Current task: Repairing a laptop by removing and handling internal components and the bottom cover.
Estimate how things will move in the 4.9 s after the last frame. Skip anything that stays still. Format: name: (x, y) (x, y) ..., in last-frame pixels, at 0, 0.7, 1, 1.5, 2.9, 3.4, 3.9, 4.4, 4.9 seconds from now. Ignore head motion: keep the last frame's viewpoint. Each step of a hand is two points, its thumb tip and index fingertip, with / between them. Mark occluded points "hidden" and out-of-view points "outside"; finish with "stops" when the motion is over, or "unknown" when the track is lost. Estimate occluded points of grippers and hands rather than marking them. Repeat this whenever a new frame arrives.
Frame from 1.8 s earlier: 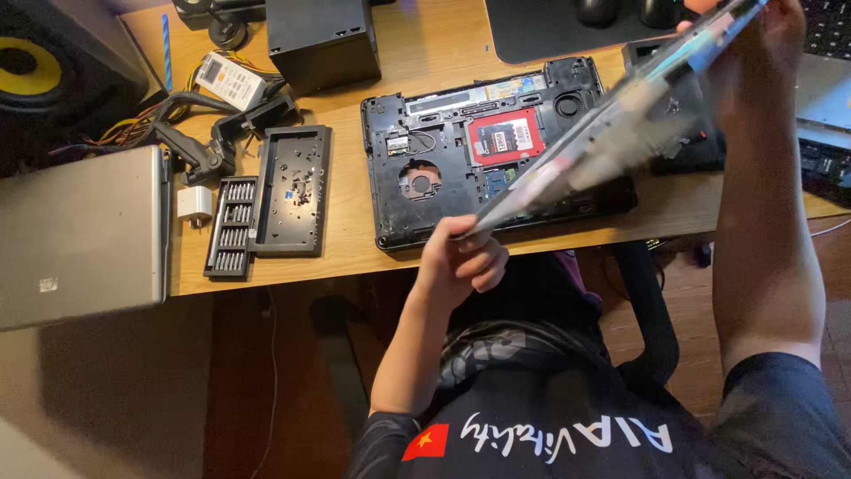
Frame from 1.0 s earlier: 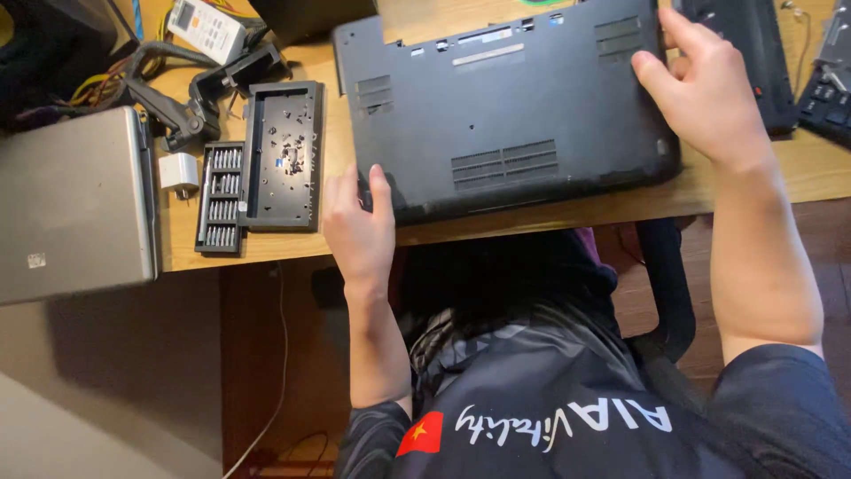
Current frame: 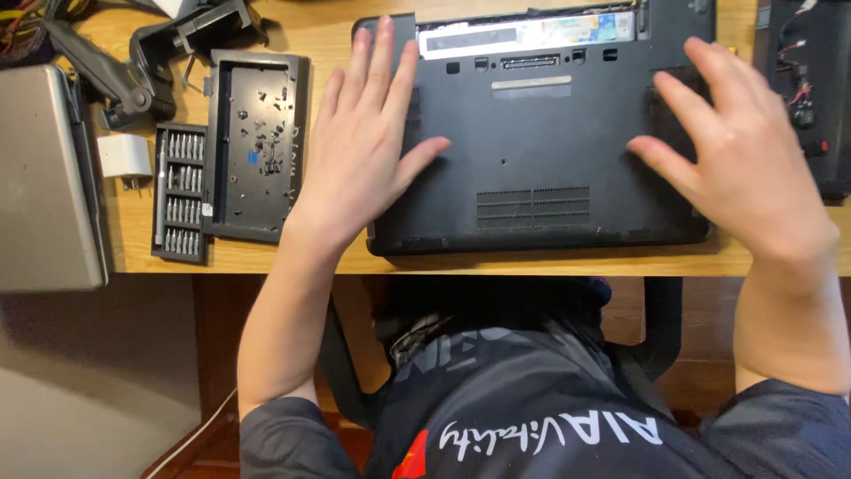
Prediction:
yellow-handled screwdriver: (731, 51) (731, 51) (731, 51) (731, 51) (850, 43) hidden hidden hidden (376, 16)
left hand: (443, 141)/(403, 43) (548, 279)/(558, 208) (535, 249)/(571, 205) (543, 248)/(571, 213) (572, 268)/(592, 199) (568, 267)/(588, 199) stops
right hand: (643, 145)/(673, 78) (638, 137)/(647, 100) (612, 231)/(609, 201) (616, 249)/(616, 210) outside (777, 24)/(769, 24) unknown

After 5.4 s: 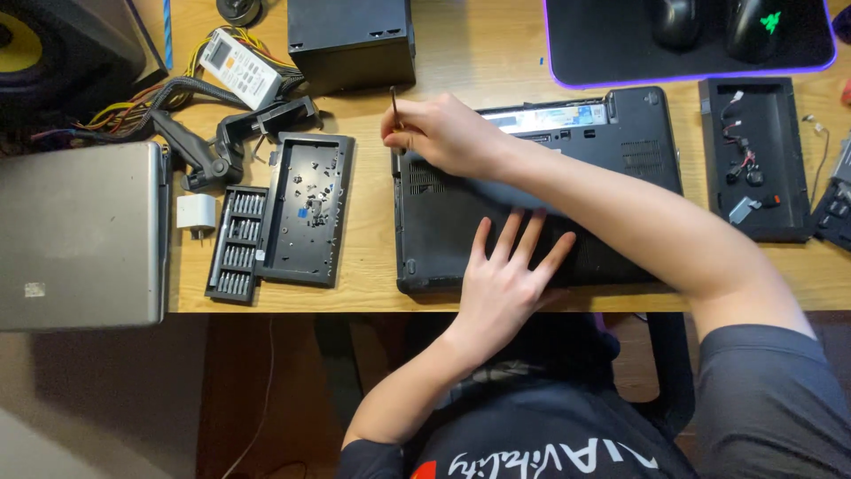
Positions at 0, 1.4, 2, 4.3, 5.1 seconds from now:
yellow-handled screwdriver: (396, 114) (439, 273) (629, 277) hidden (717, 117)
left hand: (558, 288)/(571, 234) (559, 304)/(562, 286) (503, 297)/(521, 276) (545, 282)/(556, 247) (544, 279)/(557, 247)
right hand: (391, 145)/(391, 136) (464, 287)/(454, 269) (575, 265)/(597, 269) (651, 58)/(650, 67) (704, 93)/(730, 107)

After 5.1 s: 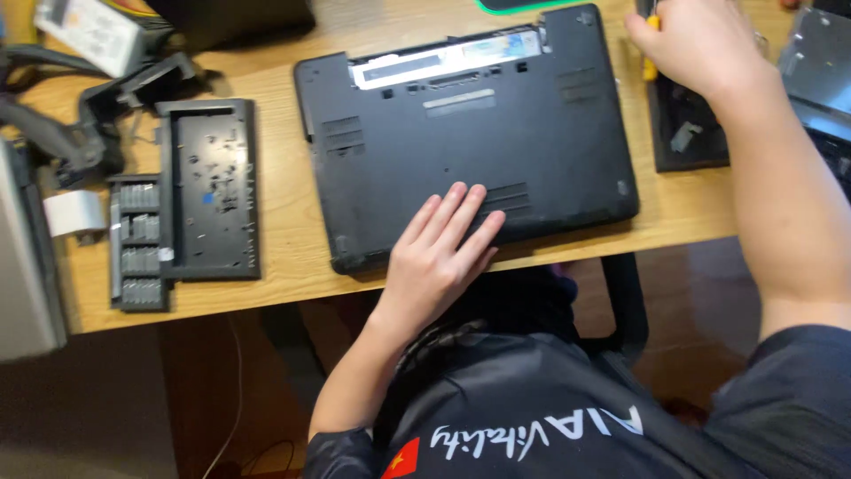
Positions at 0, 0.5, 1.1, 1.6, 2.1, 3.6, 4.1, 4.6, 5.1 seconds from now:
yellow-handled screwdriver: (652, 47) (645, 45) (636, 57) (625, 70) (615, 82) stops
silver precision screwdriver handle: (116, 246) (116, 246) (116, 246) (116, 246) (116, 246) hidden hidden hidden (444, 263)
left hand: (489, 247)/(498, 212) (488, 250)/(496, 215) (478, 254)/(484, 224) (382, 275)/(333, 221) (380, 278)/(333, 222) (139, 236)/(124, 219) (145, 227)/(144, 208) (146, 229)/(133, 225) (408, 261)/(393, 252)
right hand: (637, 19)/(663, 34) (648, 34)/(679, 38) (625, 96)/(631, 85) (577, 155)/(576, 110) (598, 138)/(589, 115) (698, 146)/(683, 152) (687, 95)/(670, 100) (688, 90)/(670, 92) (485, 245)/(475, 227)

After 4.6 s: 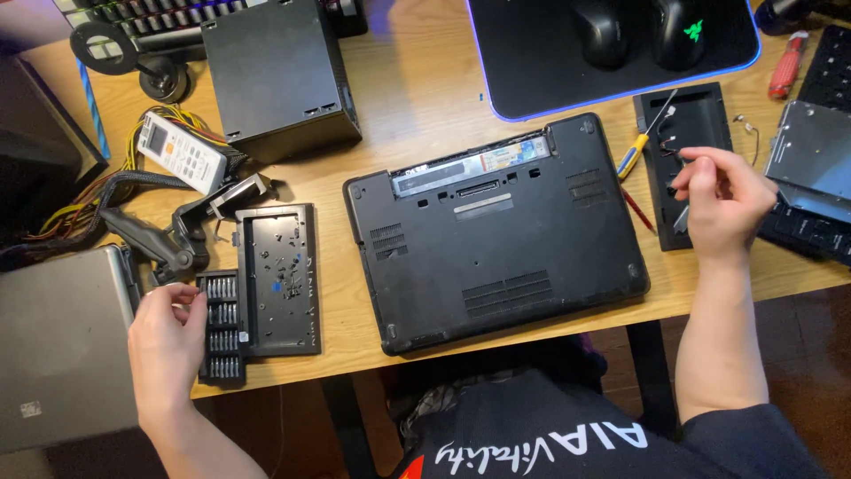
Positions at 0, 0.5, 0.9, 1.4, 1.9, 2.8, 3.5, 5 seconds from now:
silver precision screwdriver handle: hidden (468, 333) (468, 310) (466, 307) (471, 307) (470, 307) (474, 311) (453, 315)
black screwdriver bit holder: (222, 327) (222, 327) (222, 327) (222, 327) (222, 327) (191, 331) (193, 332) (169, 343)
left hand: (202, 296)/(191, 291) (438, 345)/(426, 340) (313, 312)/(310, 310) (183, 340)/(175, 339) (194, 329)/(189, 328) (219, 331)/(204, 317) (186, 339)/(184, 328) (157, 347)/(132, 333)
right hand: (703, 160)/(686, 159) (508, 323)/(500, 307) (459, 318)/(444, 306) (455, 315)/(442, 302) (458, 311)/(445, 301) (458, 311)/(444, 301) (463, 315)/(449, 305) (443, 319)/(431, 306)

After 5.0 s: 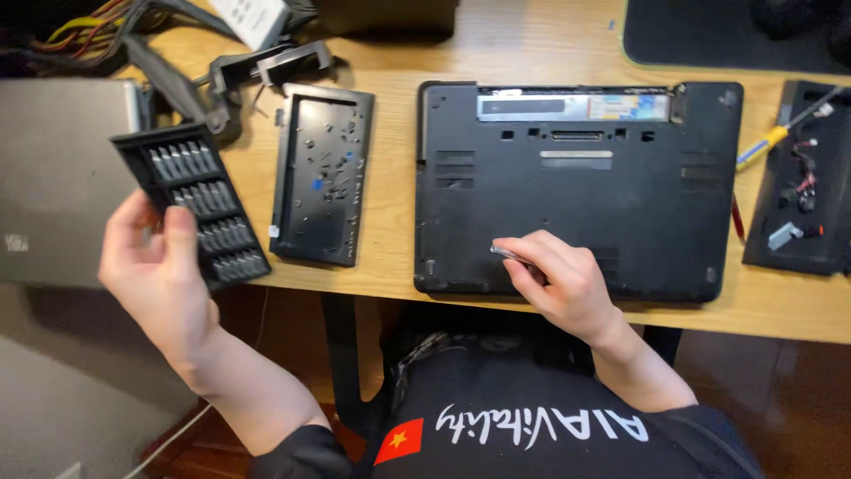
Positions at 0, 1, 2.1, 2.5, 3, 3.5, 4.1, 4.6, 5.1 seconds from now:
silver precision screwdriver handle: (513, 257) (583, 233) (565, 267) (554, 253) (647, 222) (639, 232) (635, 235) (623, 268) (634, 271)
black screwdriver bit holder: (197, 206) (532, 234) (540, 238) (539, 238) stops
small silver screwdriver bit: hidden hidden (544, 231) (544, 231) (606, 215) (598, 219) (592, 223) (584, 258) (597, 251)
left hand: (183, 208)/(153, 183) (509, 249)/(508, 213) (512, 254)/(517, 221) (510, 253)/(516, 222) (521, 250)/(532, 217) (529, 240)/(539, 212) (547, 241)/(542, 217) (541, 259)/(540, 239) (525, 242)/(532, 216)
right hand: (508, 259)/(502, 242) (582, 237)/(579, 228) (547, 264)/(555, 224) (544, 257)/(542, 224) (622, 208)/(616, 207) (612, 212)/(608, 209) (604, 214)/(601, 214) (577, 244)/(583, 239) (590, 255)/(594, 252)

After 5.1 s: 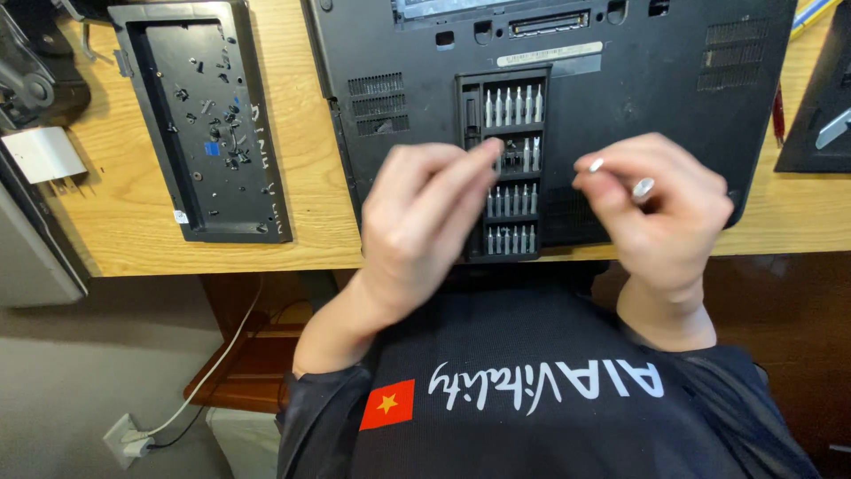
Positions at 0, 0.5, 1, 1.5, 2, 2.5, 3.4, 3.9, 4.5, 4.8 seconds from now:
silver precision screwdriver handle: (644, 192) (666, 178) (662, 172) (644, 174) (638, 173) (634, 164) (635, 169) (639, 167) (638, 151) outside
small silver screwdriver bit: (594, 166) (622, 142) (619, 136) (596, 146) (593, 140) (589, 133) (590, 136) (592, 133) (589, 128) hidden
small silver screwdriver bit: (491, 241) (491, 241) (491, 241) (491, 241) (491, 241) (491, 241) hidden hidden (408, 108) outside
small silver screwdriver bit: (507, 241) (507, 235) (469, 209) (502, 240) (510, 234) stops
left hand: (488, 176)/(488, 144) (508, 261)/(505, 226) (475, 210)/(471, 203) (486, 266)/(493, 239) (502, 260)/(512, 223) (507, 253)/(513, 232) (501, 258)/(503, 223) (499, 262)/(501, 224) (418, 141)/(419, 109) outside
right hand: (584, 173)/(588, 170) (616, 149)/(623, 143) (616, 143)/(624, 138) (592, 153)/(601, 146) (592, 150)/(600, 142) (590, 142)/(600, 139) (591, 146)/(602, 144) (593, 142)/(603, 142) (591, 144)/(601, 137) (638, 20)/(657, 4)

